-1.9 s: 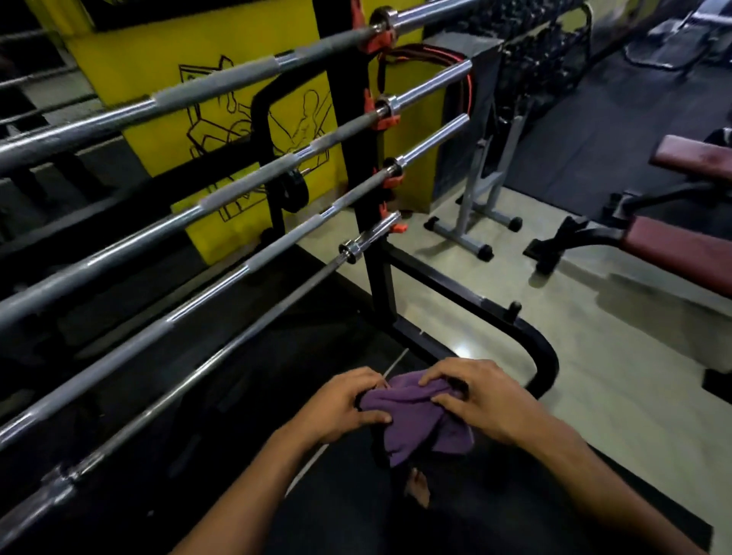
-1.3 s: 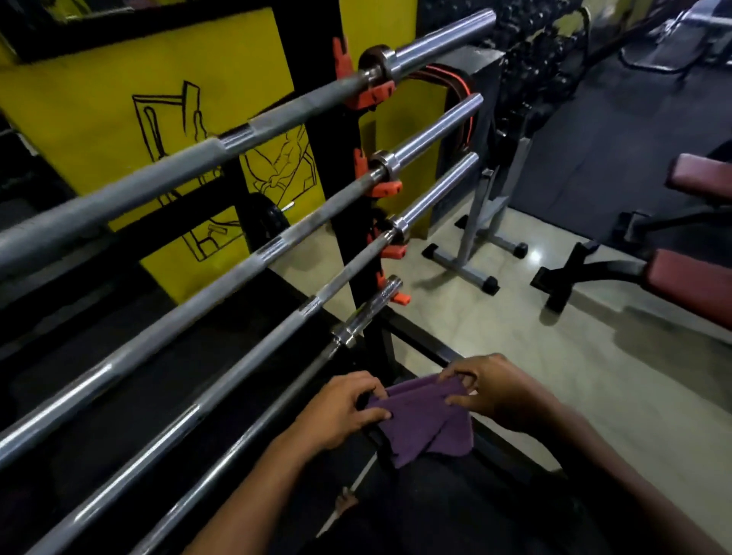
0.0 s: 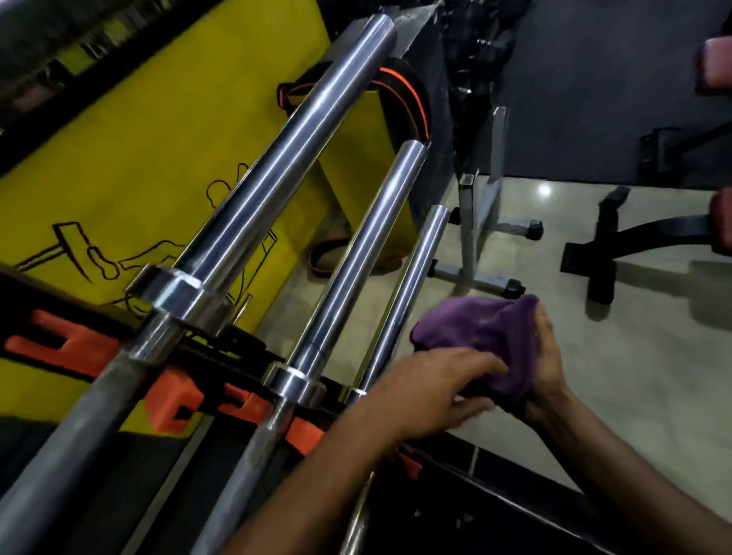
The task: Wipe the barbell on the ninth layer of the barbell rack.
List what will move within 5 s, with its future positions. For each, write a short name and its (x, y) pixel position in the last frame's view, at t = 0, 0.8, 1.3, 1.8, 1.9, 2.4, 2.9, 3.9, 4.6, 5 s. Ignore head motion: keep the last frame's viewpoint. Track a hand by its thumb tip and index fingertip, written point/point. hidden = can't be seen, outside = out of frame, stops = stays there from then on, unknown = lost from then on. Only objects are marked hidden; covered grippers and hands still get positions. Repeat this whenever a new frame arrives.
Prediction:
purple cleaning cloth: (486, 340) (422, 222) (427, 222) (423, 224) (422, 227) (395, 295) (395, 299) (382, 324) (384, 359) (459, 315)
left hand: (479, 380)/(493, 344) (376, 237)/(379, 198) (373, 240)/(378, 199) (382, 247)/(379, 200) (382, 251)/(380, 202) (379, 246)/(378, 205) stops
right hand: (531, 301)/(475, 306) (404, 244)/(408, 225) (411, 224)/(412, 216) (405, 232)/(409, 222) (403, 232)/(408, 220) (370, 330)/(377, 305) (370, 323)/(376, 302) (358, 360)/(363, 335) (375, 378)/(371, 370) (494, 277)/(461, 281)

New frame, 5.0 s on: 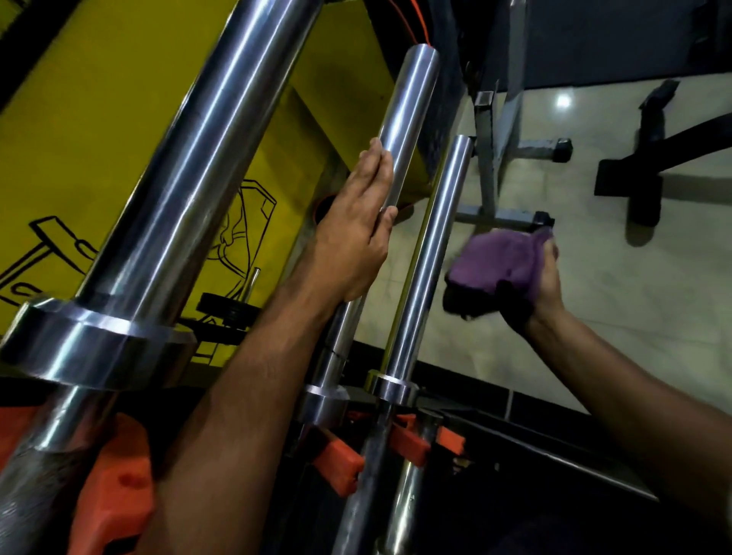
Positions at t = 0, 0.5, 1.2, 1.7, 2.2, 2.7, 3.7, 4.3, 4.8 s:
purple cleaning cloth: (495, 272) (448, 210) (443, 213) (450, 237) (435, 258) (434, 254) (438, 402) (415, 395) (404, 402)
left hand: (390, 205)/(383, 143) (390, 203)/(382, 142) (390, 203)/(381, 142) (391, 205)/(383, 146) (392, 204)/(381, 146) (392, 204)/(382, 146) (379, 215)/(372, 165) (361, 540)/(347, 492) (356, 546)/(357, 491)
right hand: (539, 221)/(494, 230) (462, 171)/(426, 190) (449, 165)/(436, 188) (486, 195)/(431, 208) (437, 214)/(425, 230) (441, 213)/(429, 226) (409, 384)/(414, 369) (370, 380)/(364, 347) (368, 396)/(360, 363)

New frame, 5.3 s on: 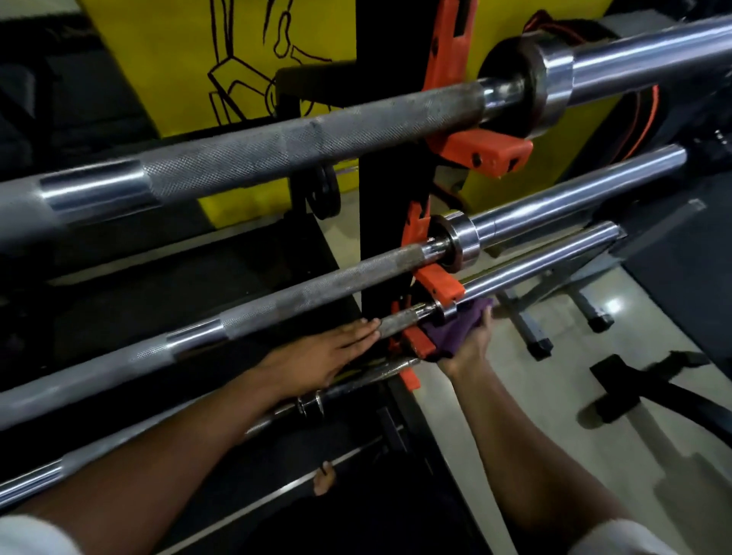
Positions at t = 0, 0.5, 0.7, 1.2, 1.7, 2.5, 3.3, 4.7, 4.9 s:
purple cleaning cloth: (455, 328) (460, 352) (420, 320) (438, 341) (442, 346) (375, 407) (359, 341) (315, 355) (360, 338)
left hand: (336, 363)/(375, 329) (334, 357)/(376, 328) (337, 360)/(376, 330) (338, 357)/(377, 328) (337, 358)/(378, 329) (289, 435)/(302, 398) (188, 427)/(225, 391) (182, 426)/(223, 388) (188, 425)/(223, 388)
right hand: (487, 298)/(443, 292) (451, 331)/(454, 320) (408, 336)/(422, 307) (419, 333)/(430, 323) (422, 333)/(429, 336) (380, 385)/(385, 369) (343, 331)/(365, 322) (302, 358)/(324, 333) (343, 325)/(365, 320)

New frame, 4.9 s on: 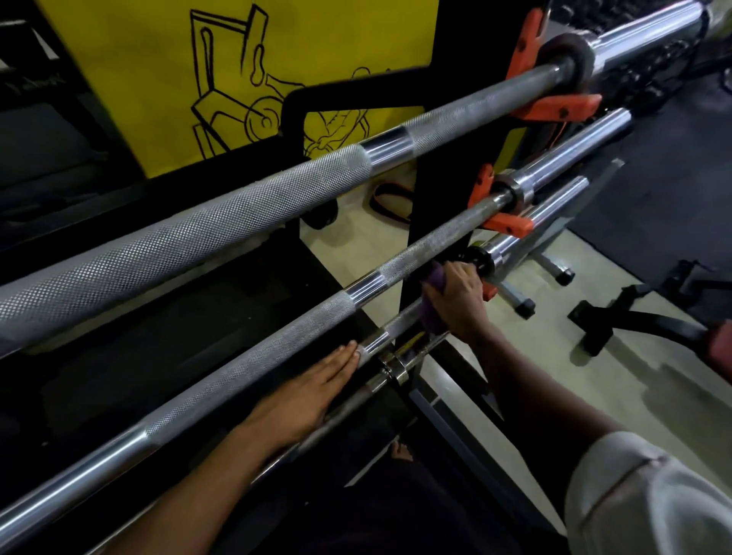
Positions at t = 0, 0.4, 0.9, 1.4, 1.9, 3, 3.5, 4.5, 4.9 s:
purple cleaning cloth: (438, 293) (425, 349) (444, 297) (443, 294) (441, 300) (346, 363) (306, 399) (356, 358) (222, 458)
left hand: (323, 393)/(357, 347) (317, 391)/(358, 347) (321, 393)/(360, 350) (315, 392)/(357, 350) (333, 390)/(348, 346) (175, 484)/(119, 503) (177, 483)/(118, 497) (177, 484)/(118, 497) (173, 496)/(120, 498)
right hand: (423, 285)/(436, 278) (442, 343)/(435, 338) (468, 279)/(440, 275) (473, 283)/(452, 276) (462, 284)/(436, 283) (361, 385)/(331, 355) (325, 408)/(277, 384) (374, 376)/(331, 344) (239, 484)/(191, 453)

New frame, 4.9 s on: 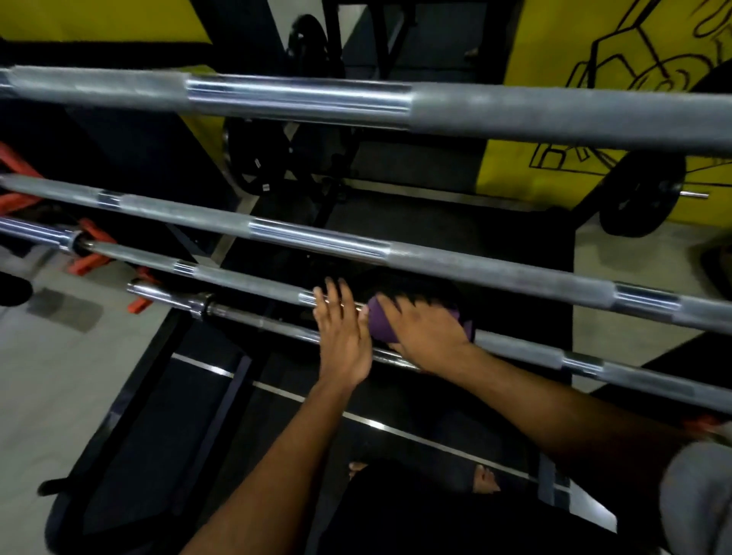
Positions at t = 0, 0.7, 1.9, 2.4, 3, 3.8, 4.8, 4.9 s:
purple cleaning cloth: (395, 319) (310, 299) (289, 297) (265, 406) (367, 444) (541, 363) (549, 365) (541, 363)
left hand: (360, 308)/(340, 283) (258, 280)/(256, 261) (251, 313)/(271, 270) (268, 379)/(274, 366) (307, 443)/(354, 446) (427, 273)/(497, 274) (431, 274)/(496, 270) (434, 276)/(497, 271)
right hand: (390, 344)/(384, 298) (291, 316)/(305, 284) (253, 306)/(279, 286) (299, 421)/(306, 410) (397, 465)/(391, 446) (587, 378)/(550, 346) (609, 374)/(565, 349) (580, 371)/(547, 347)

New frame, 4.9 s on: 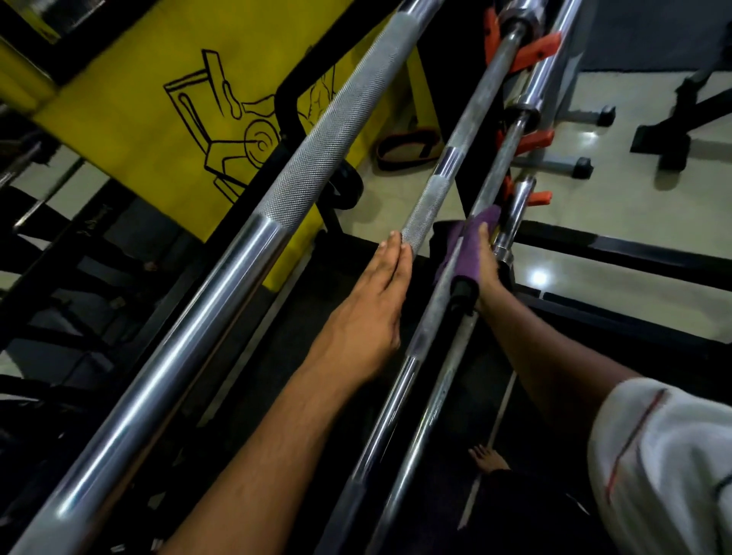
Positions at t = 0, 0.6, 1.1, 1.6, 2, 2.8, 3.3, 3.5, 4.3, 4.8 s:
purple cleaning cloth: (467, 254) (435, 323) (437, 321) (415, 376) (360, 501) (353, 472) outside (321, 554) (336, 515) outside
left hand: (389, 303)/(405, 242) (292, 478)/(313, 409) (296, 466)/(313, 409) (291, 471)/(314, 413) outside/(266, 497) outside outside outside outside outside
right hand: (480, 225)/(452, 249) (448, 292)/(422, 306) (452, 291)/(431, 305) (421, 353)/(399, 368) (364, 460)/(356, 457) (342, 509)/(349, 461) outside outside/(312, 538) (326, 548)/(331, 501) outside

